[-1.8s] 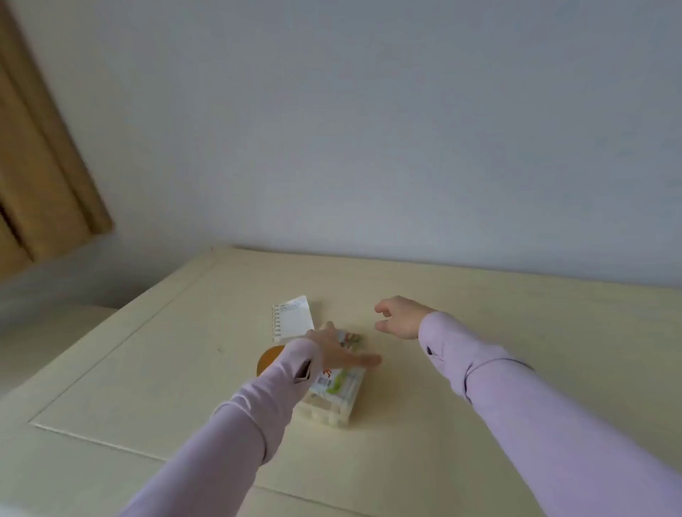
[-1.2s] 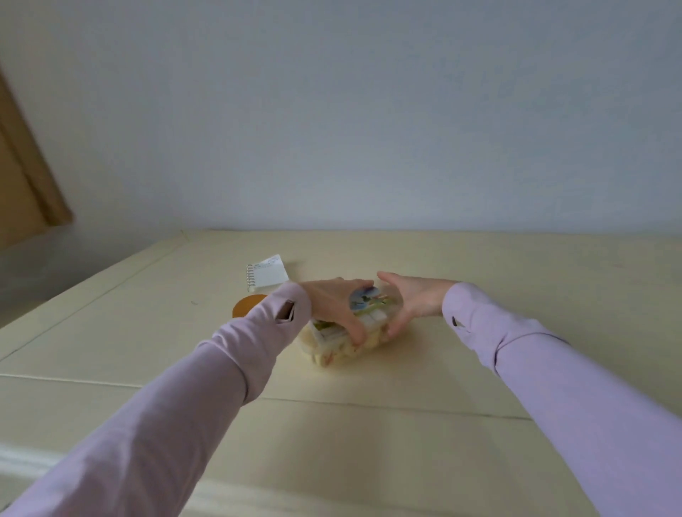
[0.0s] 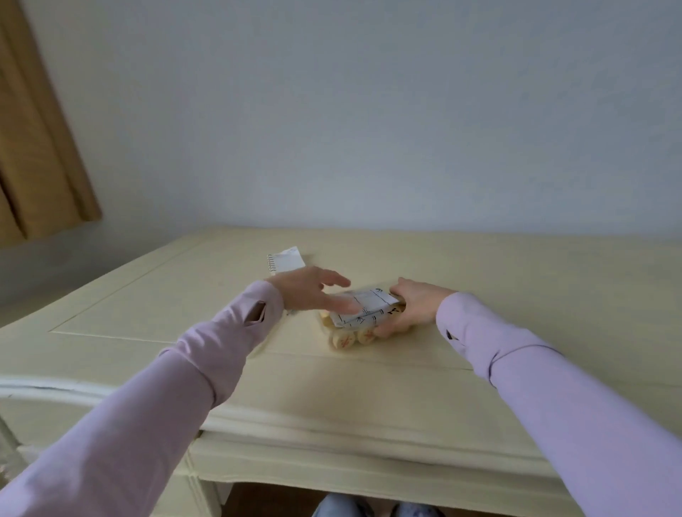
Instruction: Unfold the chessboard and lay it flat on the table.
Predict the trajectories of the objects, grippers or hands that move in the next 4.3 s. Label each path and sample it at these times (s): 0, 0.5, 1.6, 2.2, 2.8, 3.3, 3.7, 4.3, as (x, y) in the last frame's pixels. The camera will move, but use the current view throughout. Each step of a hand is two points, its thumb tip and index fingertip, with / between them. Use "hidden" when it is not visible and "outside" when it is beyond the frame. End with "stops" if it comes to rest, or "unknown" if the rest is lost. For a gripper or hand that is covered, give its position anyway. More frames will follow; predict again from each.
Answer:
clear plastic box of chess pieces: (362, 326) (371, 283) hidden hidden hidden hidden hidden hidden
thin white chessboard sheet: (364, 305) (367, 253) (377, 272) (386, 301) (411, 302) (412, 295) (416, 263) (416, 280)
left hand: (360, 308)/(350, 286) (346, 240)/(346, 254) (324, 254)/(331, 261) (365, 263)/(348, 274) (375, 251)/(367, 253) (376, 252)/(363, 256) (324, 252)/(334, 253) (329, 229)/(328, 237)
right hand: (373, 331)/(392, 314) (377, 289)/(401, 266) (415, 245)/(420, 247) (420, 262)/(418, 254) (428, 244)/(432, 258) (434, 229)/(428, 238) (478, 195)/(477, 205) (499, 195)/(501, 204)

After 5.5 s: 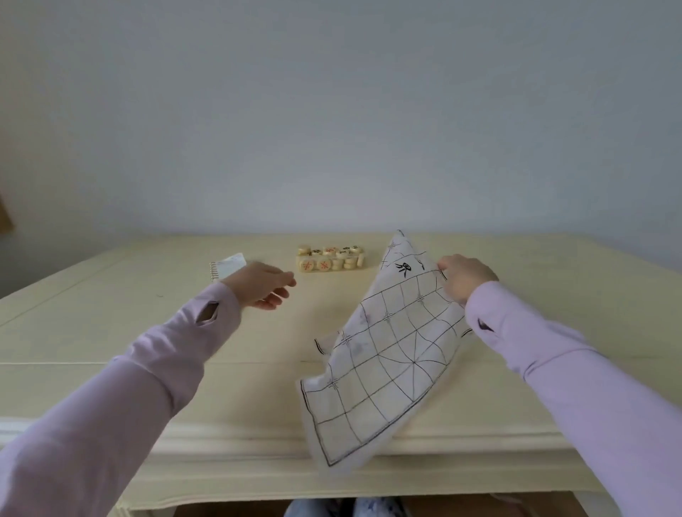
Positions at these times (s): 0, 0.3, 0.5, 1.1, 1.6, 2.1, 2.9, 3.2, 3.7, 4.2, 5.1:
thin white chessboard sheet: (386, 346) (413, 353) (422, 354) (381, 341) (373, 335) (348, 330) stops
left hand: (292, 274)/(295, 287) (365, 314)/(348, 297) (349, 322)/(340, 322) (299, 259)/(305, 266) (324, 284)/(319, 248) (319, 271)/(319, 250) (310, 305)/(295, 289) (315, 307)/(303, 288) (350, 285)/(338, 263) (303, 294)/(280, 280) (325, 349)/(311, 321)
right hand: (452, 278)/(441, 276) (460, 266)/(438, 264) (465, 261)/(460, 244) (389, 364)/(380, 309) (398, 355)/(375, 311) (358, 332)/(364, 304) (380, 334)/(390, 306) (322, 306)/(329, 289) (380, 281)/(388, 263) (411, 291)/(428, 279) (375, 349)/(394, 325)

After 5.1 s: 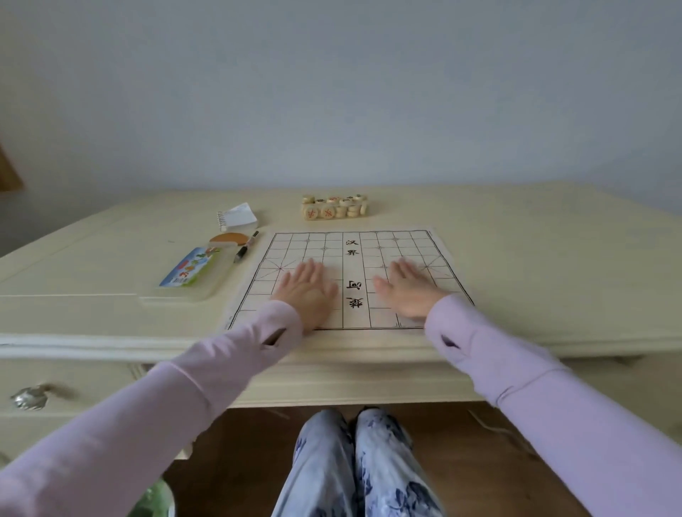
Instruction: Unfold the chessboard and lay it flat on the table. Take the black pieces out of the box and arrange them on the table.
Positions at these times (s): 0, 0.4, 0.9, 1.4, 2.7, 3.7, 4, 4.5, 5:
clear plastic lid with colorful label: (190, 269) (190, 269) (190, 269) (190, 269) (189, 242) (164, 230) stops
clear plastic box of chess pieces: (335, 208) (335, 208) (335, 208) (335, 208) (335, 208) (335, 208) (331, 205) (345, 196) (349, 238)
black pen: (245, 247) (245, 247) (245, 247) (245, 247) (257, 230) (271, 216) stops
left hand: (330, 281)/(317, 259) (287, 278)/(270, 259) (338, 268)/(318, 244) (341, 257)/(322, 236) (214, 229)/(193, 215) (272, 197)/(283, 188) (309, 206)/(307, 203) (308, 190)/(304, 190) (304, 221)/(302, 220)
right hand: (376, 280)/(394, 261) (414, 268)/(438, 254) (396, 246)/(407, 234) (385, 247)/(402, 239) (268, 209)/(254, 218) (309, 185)/(302, 184) (357, 190)/(352, 190) (380, 164)/(374, 186) (374, 231)/(368, 236)

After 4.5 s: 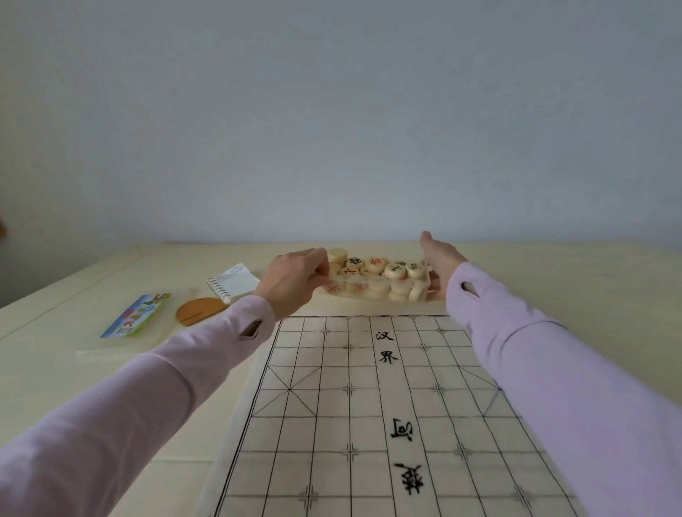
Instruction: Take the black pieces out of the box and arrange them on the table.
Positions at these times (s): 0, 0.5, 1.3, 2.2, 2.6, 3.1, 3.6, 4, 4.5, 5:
clear plastic box of chess pieces: (376, 279) (390, 362) (390, 434) stops
round chess piece with red character: hidden (355, 315) (381, 351) (391, 335) (393, 340) (396, 333) (263, 353) (202, 410) (198, 405) (198, 405)
round chess piece with red character: hidden (352, 335) (367, 369) (365, 366) (369, 356) hidden hidden hidden (173, 382) (179, 377)
round chess piece with red character: hidden (372, 354) (373, 408) (373, 408) (373, 408) (385, 398) (225, 379) (161, 414) stops
round chess piece with black character: hidden (385, 366) (365, 421) stops
left hand: (327, 271)/(321, 269) (321, 322)/(318, 320) (358, 336)/(364, 326) (369, 364)/(371, 354) (372, 368)/(374, 349) (400, 407)/(397, 386) (233, 380)/(244, 362) (177, 391)/(178, 380) (150, 363)/(183, 350) (345, 383)/(352, 369)
right hand: (422, 234)/(413, 261) (427, 349)/(414, 351) (413, 354)/(418, 351) (389, 333)/(388, 329) (388, 334)/(380, 329) (400, 333)/(386, 321) (262, 367)/(265, 347) (203, 426)/(197, 413) (230, 374)/(233, 356) (374, 377)/(368, 361)

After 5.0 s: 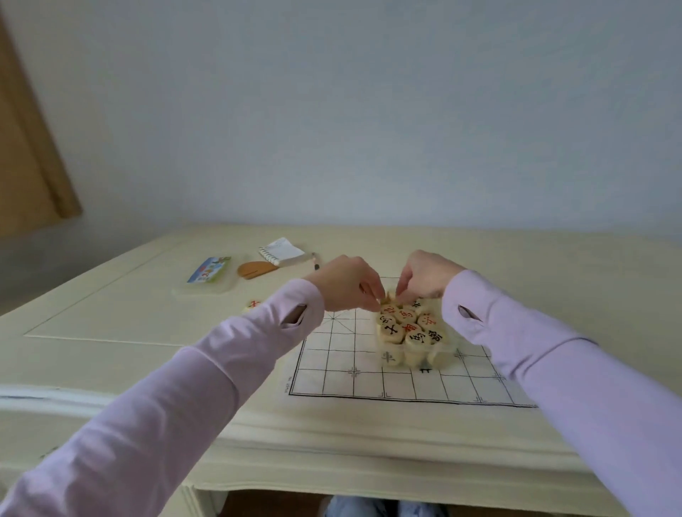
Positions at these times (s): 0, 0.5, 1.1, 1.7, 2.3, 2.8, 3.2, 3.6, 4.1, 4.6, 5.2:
round chess piece with red character: (406, 302) (418, 306) (425, 293) (393, 278) (323, 292) (275, 301) (274, 303) stops
round chess piece with red character: (405, 314) (405, 314) (414, 316) (362, 280) (289, 303) (236, 319) stops
round chess piece with red character: (386, 305) hidden hidden hidden hidden hidden (223, 315) (223, 312) stops
left hand: (379, 302)/(383, 296) (410, 317)/(406, 308) (416, 325)/(421, 317) (368, 280)/(358, 282) (238, 318)/(235, 319) (240, 309)/(236, 314) (228, 302)/(222, 307) (232, 278)/(245, 275) (372, 290)/(378, 282) (410, 300)/(410, 289) (414, 314)/(412, 311)
right hand: (398, 303)/(393, 296) (432, 320)/(422, 317) (428, 307)/(412, 291) (385, 285)/(389, 278) (277, 319)/(287, 304) (271, 296)/(273, 285) (279, 298)/(271, 298) (300, 272)/(292, 271) (412, 273)/(400, 274) (426, 287)/(420, 292) (410, 283)/(401, 276)

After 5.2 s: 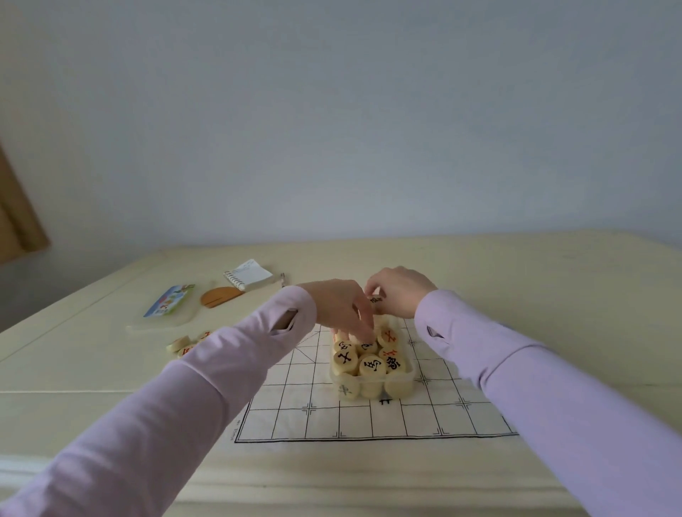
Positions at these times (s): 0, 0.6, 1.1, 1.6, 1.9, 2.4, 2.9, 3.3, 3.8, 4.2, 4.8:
round chess piece with black character: (376, 301) (395, 317) (514, 318) (574, 329) stops
round chess piece with black character: (372, 366) (376, 352) (476, 308) (539, 335) stops
round chess piece with black character: (344, 358) (344, 358) (344, 358) (344, 358) (344, 358) (344, 358) (344, 358) (348, 363) (353, 327) hidden hidden
round chess piece with black character: (393, 364) (393, 364) (393, 364) (393, 364) (393, 364) (393, 364) (393, 364) (393, 364) (390, 337) hidden hidden
round chess piece with black character: hidden hidden hidden hidden hidden hidden (371, 369) (371, 369) (371, 369) (367, 357) (364, 355)
round chess piece with black character: hidden hidden hidden hidden hidden hidden (367, 345) (367, 345) (367, 345) (360, 327) (350, 302)
left hand: (373, 339)/(372, 335) (377, 367)/(391, 360) (483, 321)/(479, 316) (524, 320)/(521, 331) (510, 306)/(516, 305) (468, 289)/(469, 275) (353, 345)/(355, 336) (354, 366)/(355, 348) (352, 350)/(360, 331) (343, 356)/(347, 344) (355, 305)/(357, 297)
right hand: (372, 304)/(364, 296) (395, 327)/(387, 315) (509, 322)/(507, 312) (565, 333)/(561, 323) (568, 318)/(561, 314) (499, 282)/(487, 268) (377, 350)/(370, 341) (384, 371)/(373, 357) (376, 354)/(377, 344) (362, 376)/(358, 366) (362, 379)/(362, 358)

